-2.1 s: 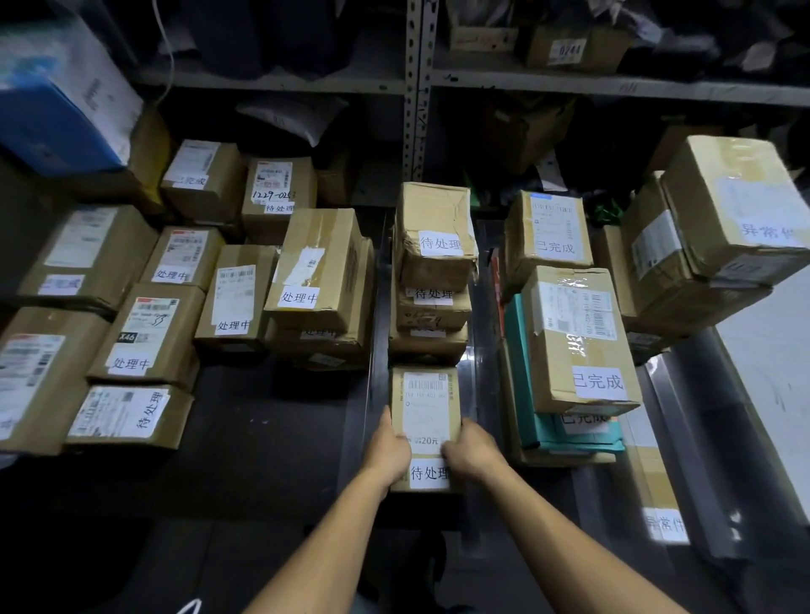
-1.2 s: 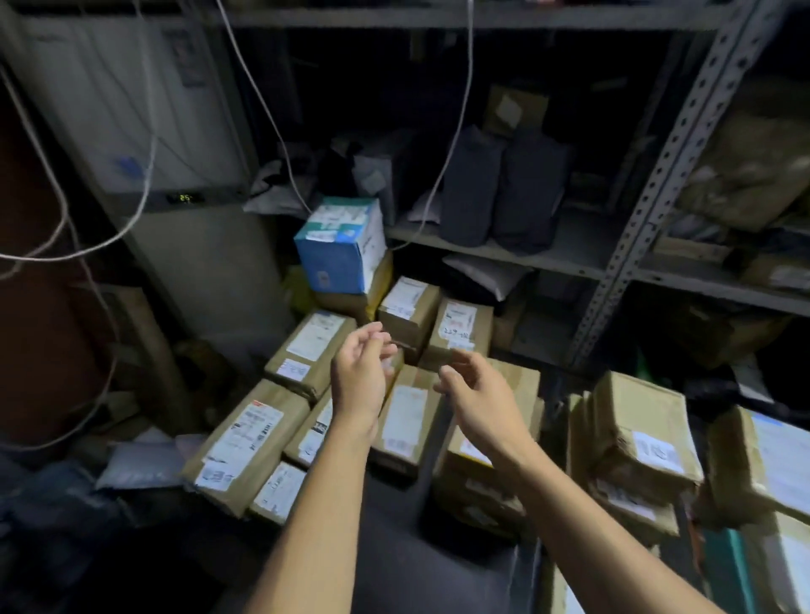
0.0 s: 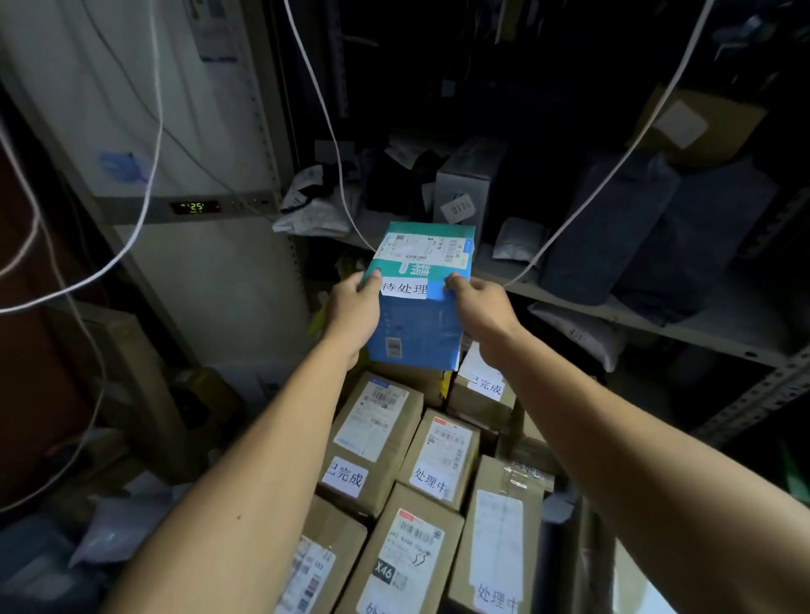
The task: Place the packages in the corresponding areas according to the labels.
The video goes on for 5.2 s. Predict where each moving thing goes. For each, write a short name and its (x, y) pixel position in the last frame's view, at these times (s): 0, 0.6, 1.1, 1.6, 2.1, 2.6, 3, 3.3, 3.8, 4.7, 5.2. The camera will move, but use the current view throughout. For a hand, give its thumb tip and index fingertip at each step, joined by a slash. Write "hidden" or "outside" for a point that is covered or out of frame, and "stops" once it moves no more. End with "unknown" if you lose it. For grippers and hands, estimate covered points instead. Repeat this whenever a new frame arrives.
blue and teal box: (419, 291) (641, 613) outside outside outside outside stops
long brown box with barcode label: (314, 563) (314, 563) (314, 563) (314, 563) (314, 563) (314, 563) (314, 563) (314, 563) (290, 605) outside outside
left hand: (374, 271)/(385, 281) outside outside outside outside outside outside/(425, 594) (269, 579)/(251, 536) outside/(245, 592) outside outside
right hand: (451, 273)/(443, 287) outside unknown

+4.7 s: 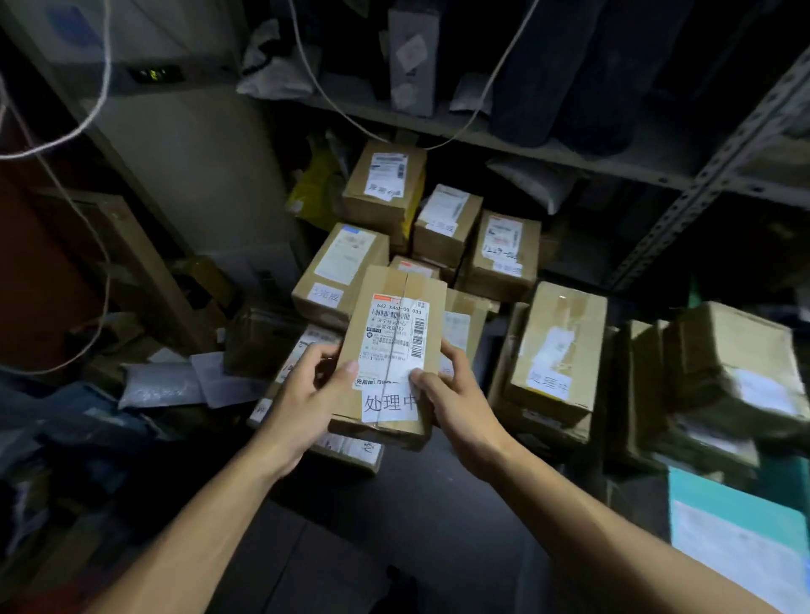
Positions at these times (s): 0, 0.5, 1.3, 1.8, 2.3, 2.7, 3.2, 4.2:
long brown box with barcode label: (394, 354) (494, 415) (509, 517) (515, 508) (520, 495) stops
small brown box with pending label: (348, 449) (348, 449) (348, 449) (348, 449) (348, 449) (345, 435) (358, 455) (648, 416)
left hand: (354, 361)/(355, 353) (462, 436)/(452, 412) (483, 539)/(473, 485) (489, 531)/(477, 477) (380, 439)/(378, 415) (329, 458)/(302, 437) (356, 477)/(328, 453) (618, 417)/(628, 374)
right hand: (412, 374)/(427, 339) (519, 450)/(532, 404) (531, 552)/(545, 519) (532, 537)/(545, 511) (403, 441)/(415, 403) (379, 443)/(386, 423) (379, 462)/(386, 454) (652, 433)/(668, 437)

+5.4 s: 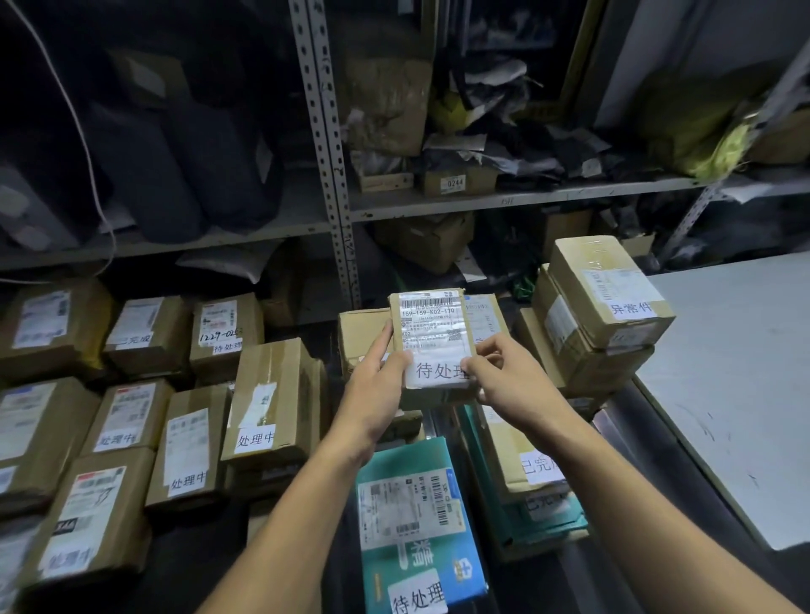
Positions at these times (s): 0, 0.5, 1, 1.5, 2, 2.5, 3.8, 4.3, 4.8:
small brown box with pending label: (433, 344) (413, 278) (377, 314) (382, 319) (379, 321) (397, 314) stops
brown box with X46 label: (91, 516) (91, 516) (91, 516) (91, 516) (91, 516) (91, 516) (93, 521) (81, 551) (163, 583)
left hand: (406, 347)/(402, 314) (361, 262)/(375, 251) (356, 314)/(343, 292) (358, 312)/(344, 296) (352, 307)/(337, 292) (230, 354)/(229, 340) (28, 558)/(37, 539) (9, 606)/(11, 591) outside
right hand: (462, 356)/(466, 357) (440, 281)/(445, 287) (396, 310)/(403, 315) (399, 312)/(399, 308) (388, 314)/(400, 311) (261, 340)/(271, 299) (90, 544)/(108, 539) (86, 568)/(104, 558) outside/(188, 599)

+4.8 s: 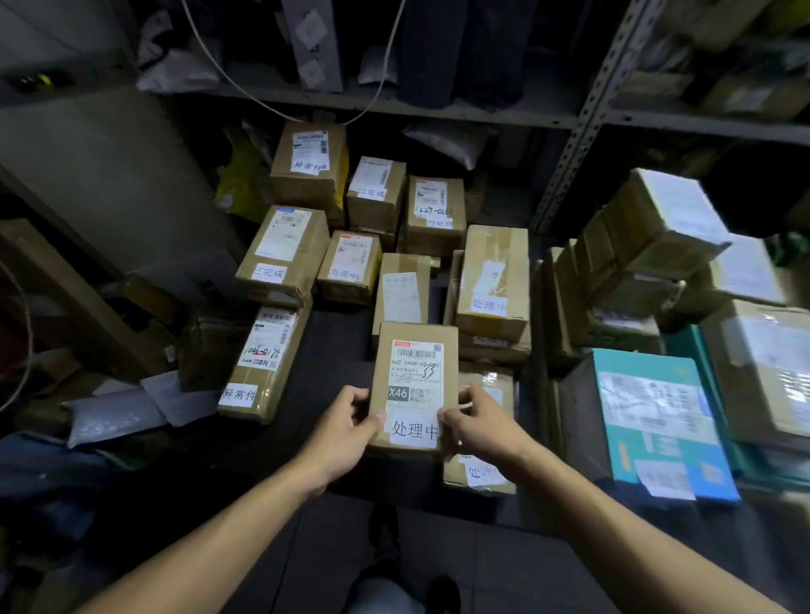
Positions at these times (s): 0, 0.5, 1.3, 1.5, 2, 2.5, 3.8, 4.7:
brown box with X46 label: (415, 389) (495, 405) (505, 393) stops
brown box with faded white label: (402, 294) (402, 294) (402, 294) (402, 294) (404, 296) (405, 300) (495, 251) (502, 253)
left hand: (382, 413)/(377, 401) (466, 429)/(456, 412) (430, 384)/(415, 366) (394, 352)/(383, 336) (376, 315)/(367, 300) (376, 316)/(374, 298) (466, 269)/(463, 245) (443, 245)/(437, 231)
right hand: (443, 412)/(448, 405) (527, 429)/(530, 420) (477, 372)/(487, 342) (424, 353)/(429, 329) (402, 319)/(411, 309) (410, 319)/(421, 316) (518, 267)/(527, 251) (486, 232)/(511, 213)

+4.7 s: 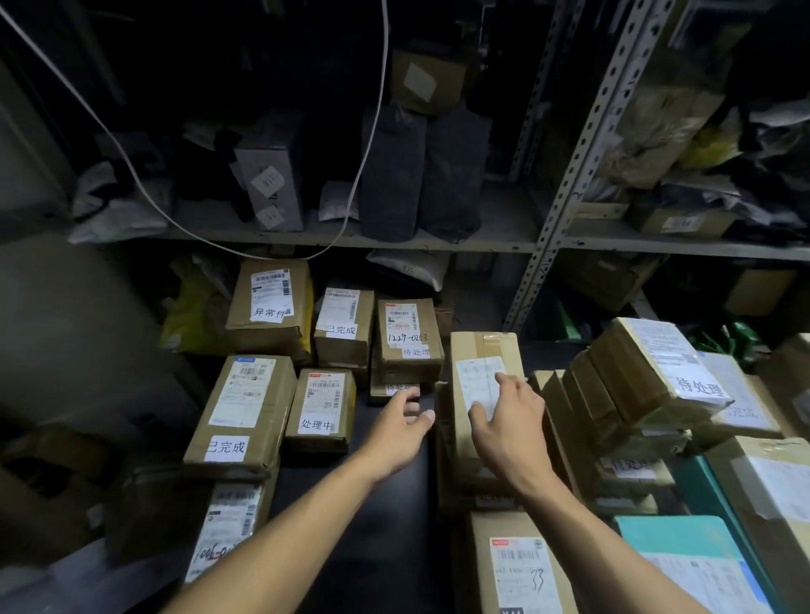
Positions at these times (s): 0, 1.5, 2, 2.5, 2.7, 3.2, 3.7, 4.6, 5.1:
small brown box with red-marked label and yellow tape: hidden (325, 407) (346, 418) (357, 377) (402, 347) (496, 356) (496, 354) (487, 358) (487, 358)
left hand: (430, 410)/(419, 388) (323, 457)/(298, 429) (327, 441)/(312, 426) (333, 407)/(318, 384) (380, 380)/(358, 355) (480, 387)/(463, 360) (479, 387)/(459, 361) (215, 442)/(195, 422) (195, 427)/(180, 414)
right hand: (478, 398)/(499, 369) (331, 421)/(339, 425) (356, 435)/(362, 435) (373, 392)/(376, 372) (424, 365)/(431, 341) (525, 372)/(533, 353) (518, 372)/(530, 356) (297, 431)/(327, 382) (261, 425)/(297, 411)

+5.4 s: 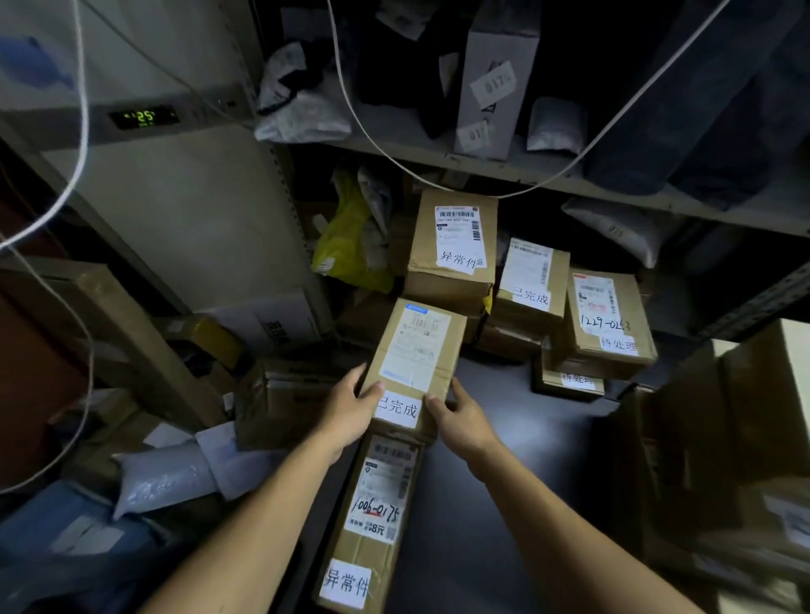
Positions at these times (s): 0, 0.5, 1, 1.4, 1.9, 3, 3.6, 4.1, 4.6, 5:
brown box with blue-marked completed label: (413, 367) (437, 406) (783, 566) outside hidden outside outside outside outside hidden
left hand: (382, 382)/(371, 361) (403, 427)/(394, 404) (693, 571)/(658, 541) outside unknown
right hand: (428, 398)/(432, 376) (463, 440)/(463, 409) outside/(786, 543) outside unknown

